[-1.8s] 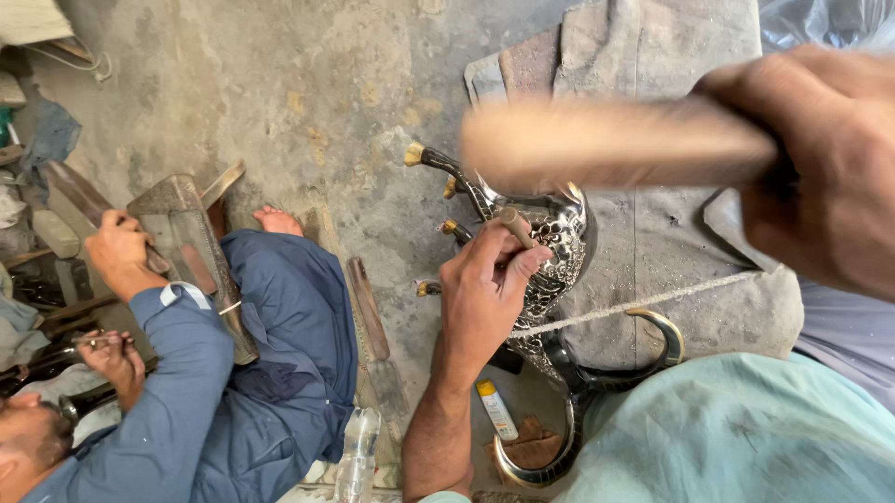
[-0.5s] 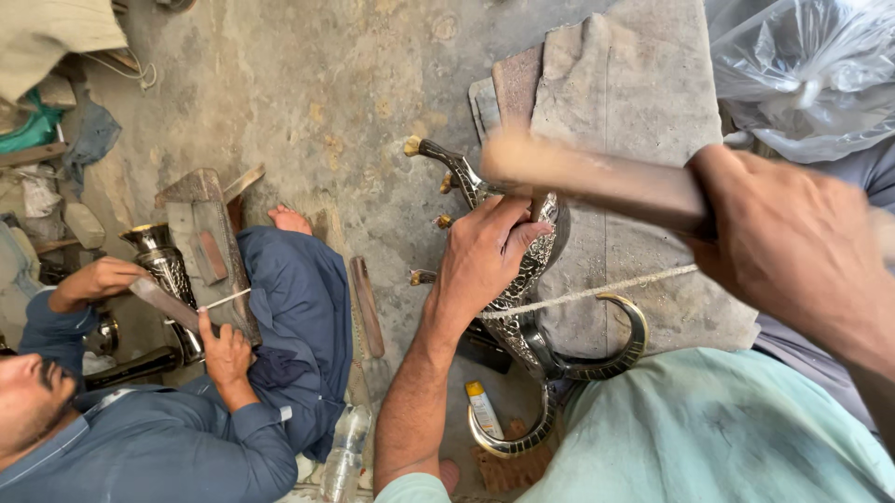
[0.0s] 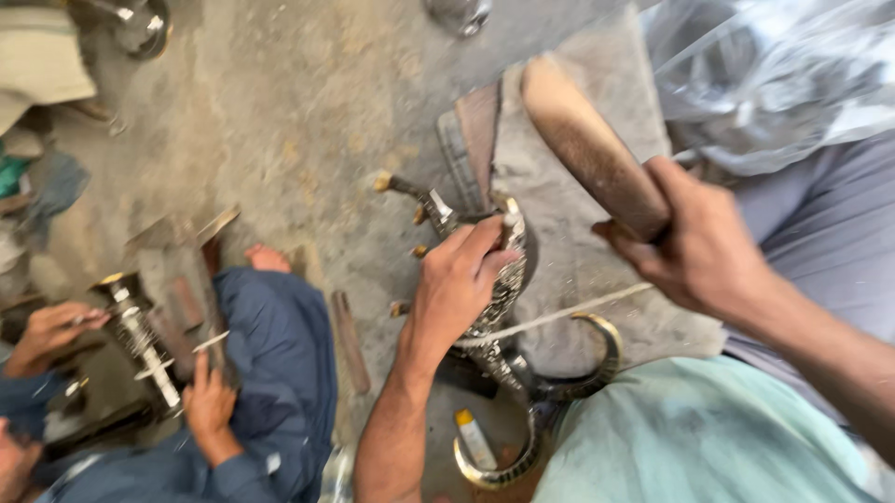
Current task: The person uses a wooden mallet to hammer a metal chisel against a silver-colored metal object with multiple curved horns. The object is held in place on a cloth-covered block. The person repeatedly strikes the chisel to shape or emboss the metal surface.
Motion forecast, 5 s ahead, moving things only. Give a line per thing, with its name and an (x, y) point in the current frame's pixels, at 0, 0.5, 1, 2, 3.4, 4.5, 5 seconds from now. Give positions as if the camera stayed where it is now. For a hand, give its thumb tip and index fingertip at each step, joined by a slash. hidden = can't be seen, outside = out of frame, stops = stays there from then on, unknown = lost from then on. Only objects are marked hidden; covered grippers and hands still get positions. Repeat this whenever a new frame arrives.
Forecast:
wooden mallet: (622, 182) (603, 208) (613, 233) (654, 197) (677, 186) (706, 206) (704, 207)
small chisel: (503, 232) (505, 235) (506, 244) (517, 228) (516, 232) (526, 239) (510, 233)
left hand: (513, 254)/(500, 223) (512, 254)/(506, 223) (507, 256)/(508, 227) (513, 249)/(511, 215) (526, 250)/(513, 213) (535, 254)/(532, 213) (517, 246)/(504, 220)
right hand: (606, 227)/(634, 187) (630, 242)/(645, 201) (640, 257)/(651, 224) (653, 249)/(694, 209) (715, 211)/(690, 144) (737, 238)/(718, 172) (746, 243)/(730, 188)

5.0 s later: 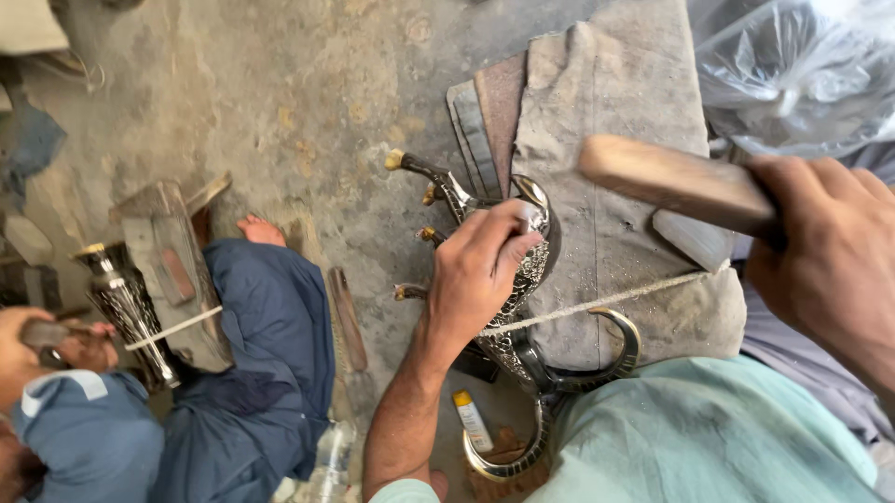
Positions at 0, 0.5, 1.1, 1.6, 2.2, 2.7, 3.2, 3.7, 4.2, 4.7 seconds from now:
wooden mallet: (734, 198) (682, 173) (576, 208) (589, 201) (586, 186) (579, 173) (593, 190) (590, 183) (535, 150) (501, 139)
small chisel: (530, 221) (482, 250) hidden hidden hidden (502, 242) (500, 239) (499, 237) (490, 232) (485, 230)
left hand: (537, 235)/(525, 206) (509, 251)/(492, 241) (516, 248)/(505, 238) (516, 251)/(502, 237) (525, 247)/(508, 228) (519, 247)/(508, 232) (520, 245)/(513, 227) (519, 235)/(513, 228) (511, 234)/(505, 228) (503, 232)/(502, 232)
right hand: (775, 238)/(765, 180) (731, 196)/(687, 126) (611, 204)/(514, 156) (620, 199)/(543, 166) (623, 190)/(547, 139) (636, 189)/(562, 128) (624, 175)/(579, 142) (624, 182)/(569, 144) (606, 140)/(496, 86) (558, 127)/(475, 106)

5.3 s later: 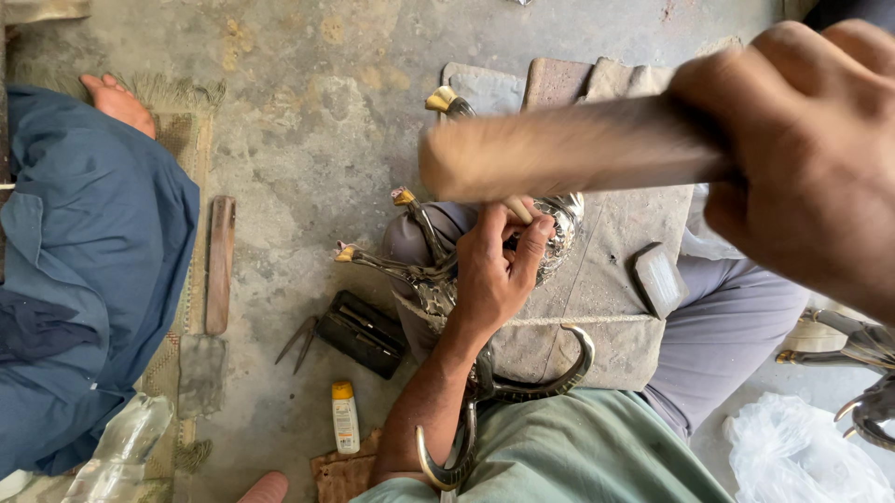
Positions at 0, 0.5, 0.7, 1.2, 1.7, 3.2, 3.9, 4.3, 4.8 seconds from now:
wooden mallet: (657, 140) (681, 151) (681, 158) (675, 111) (665, 275) (619, 403) (658, 196) (666, 151) (650, 159)
small chisel: (522, 212) (530, 214) (531, 216) (525, 222) (356, 284) (382, 357) (514, 247) (528, 234) (524, 234)
left hand: (547, 220)/(538, 222) (552, 221)/(541, 219) (553, 221)/(541, 220) (552, 228)/(541, 226) (372, 283)/(352, 271) (409, 366)/(388, 341) (541, 251)/(507, 232) (550, 238)/(520, 217) (545, 238)/(520, 224)
right hand: (712, 153)/(689, 109) (739, 154)/(713, 110) (739, 158)/(710, 116) (726, 162)/(712, 86) (636, 323)/(668, 297) (640, 439)/(614, 394) (685, 230)/(677, 156) (708, 165)/(677, 108) (689, 178)/(663, 115)

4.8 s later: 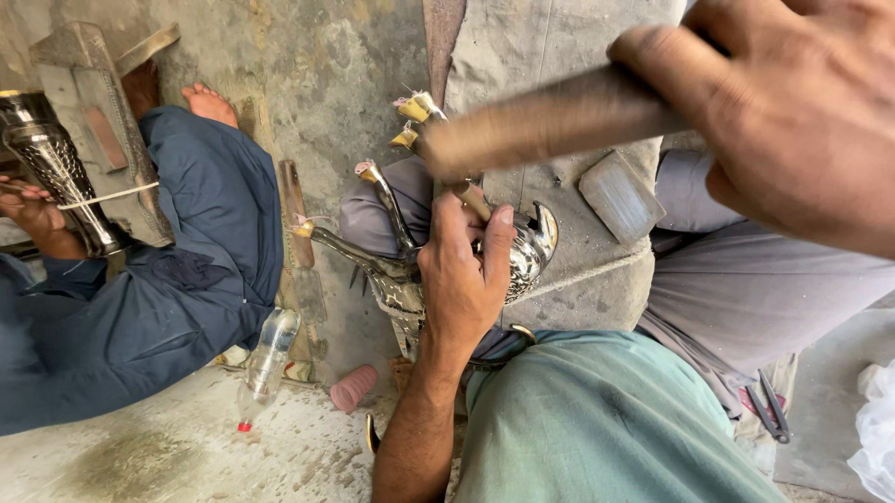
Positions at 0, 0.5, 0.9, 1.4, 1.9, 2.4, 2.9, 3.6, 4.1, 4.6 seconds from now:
wooden mallet: (622, 102) (641, 100) (629, 100) (642, 113) (644, 93) (643, 112) (647, 95) (654, 126) (668, 141) (673, 112)
small chisel: (481, 208) (480, 205) (485, 207) (487, 207) (482, 216) (490, 222) (491, 221) (497, 223) (491, 218) (472, 240)
left hand: (505, 212)/(482, 195) (510, 215)/(482, 191) (508, 219)/(481, 185) (508, 217)/(486, 186) (509, 223)/(484, 195) (516, 230)/(492, 206) (516, 230)/(492, 212) (521, 233)/(502, 221) (515, 224)/(500, 194) (505, 238)/(475, 227)
right hand: (708, 114)/(631, 31) (713, 109)/(626, 37) (722, 108)/(634, 37) (740, 144)/(648, 54) (742, 102)/(641, 29) (738, 126)/(641, 49) (768, 121)/(659, 62) (778, 154)/(685, 74) (752, 147)/(669, 81) (710, 137)/(668, 41)

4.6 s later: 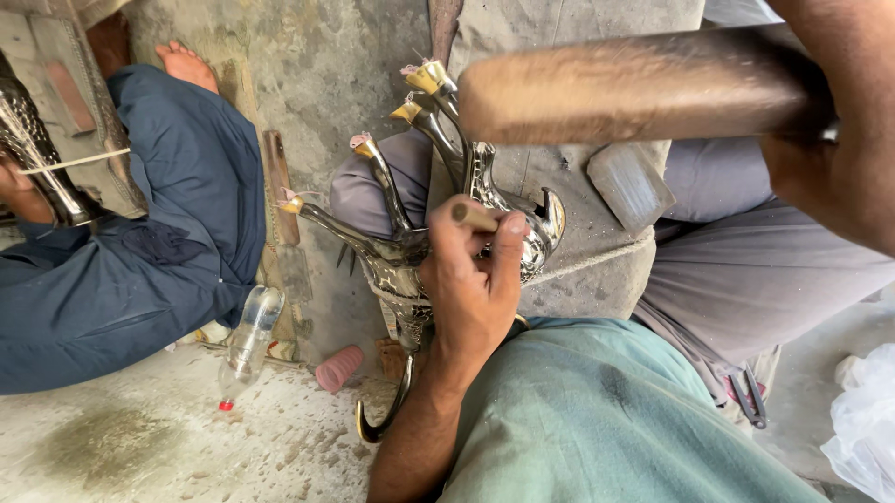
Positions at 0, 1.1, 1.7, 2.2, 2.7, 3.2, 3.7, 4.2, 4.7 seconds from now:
wooden mallet: (720, 84) (662, 129) (693, 149) (737, 137) (698, 172) (702, 178) (714, 181) (786, 160) (781, 137)
small chisel: (482, 222) (497, 214) (502, 223) (508, 219) (508, 228) (509, 237) (488, 234) (463, 232) (516, 203)
left hand: (518, 220)/(486, 208) (529, 224)/(505, 204) (530, 228)/(507, 212) (542, 226)/(513, 198) (537, 237)/(514, 216) (538, 236)/(516, 217) (552, 238)/(533, 219) (494, 229)/(471, 214) (535, 215)/(513, 192)
right hand: (759, 114)/outside (740, 152)/(690, 46) (760, 170)/(707, 76) (784, 133)/(758, 81) (766, 192)/(730, 105) (755, 176)/(748, 118) (801, 203)/(758, 111) (812, 173)/(781, 97) (808, 155)/(763, 81)

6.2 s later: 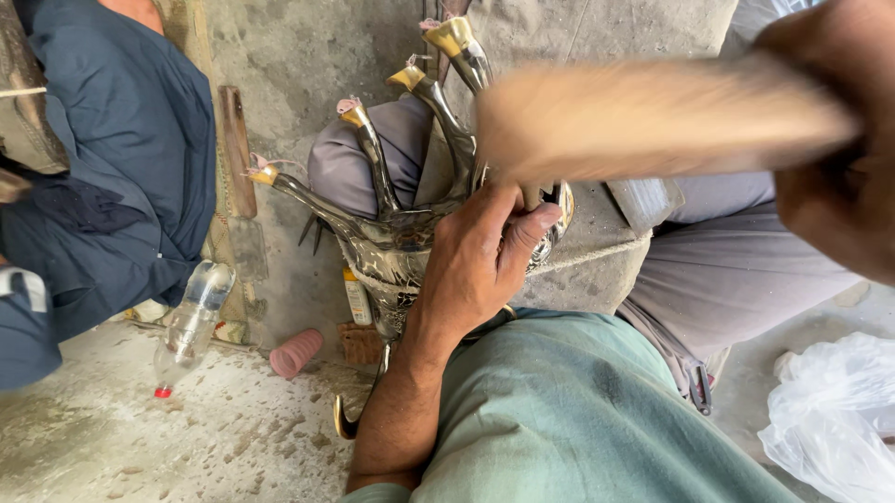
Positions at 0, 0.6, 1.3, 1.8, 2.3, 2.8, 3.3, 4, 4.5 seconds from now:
wooden mallet: (727, 116) (728, 85) (702, 319) (659, 330) (659, 330) (669, 344) (824, 315) (857, 232) (847, 207)
small chisel: (531, 196) (521, 181) (297, 344) (367, 337) (363, 298) (376, 245) (571, 221) (575, 230) (567, 231)
horned metal animal figurine: (447, 258) (447, 258) (447, 258) (445, 236) (444, 246) (467, 259) stops
left hand: (556, 207)/(533, 192) (547, 201)/(526, 189) (318, 339)/(298, 322) (386, 343)/(378, 318) (376, 312)/(362, 286) (400, 272)/(386, 232) (567, 261)/(584, 201) (563, 267)/(575, 223) (556, 270)/(569, 225)
right hand: (774, 142)/(701, 110) (751, 158)/(778, 92) (683, 330)/(705, 306) (523, 313)/(539, 315) (515, 340)/(527, 333) (629, 328)/(681, 289) (756, 337)/(793, 315) (790, 272)/(813, 212) (791, 243)/(813, 186)

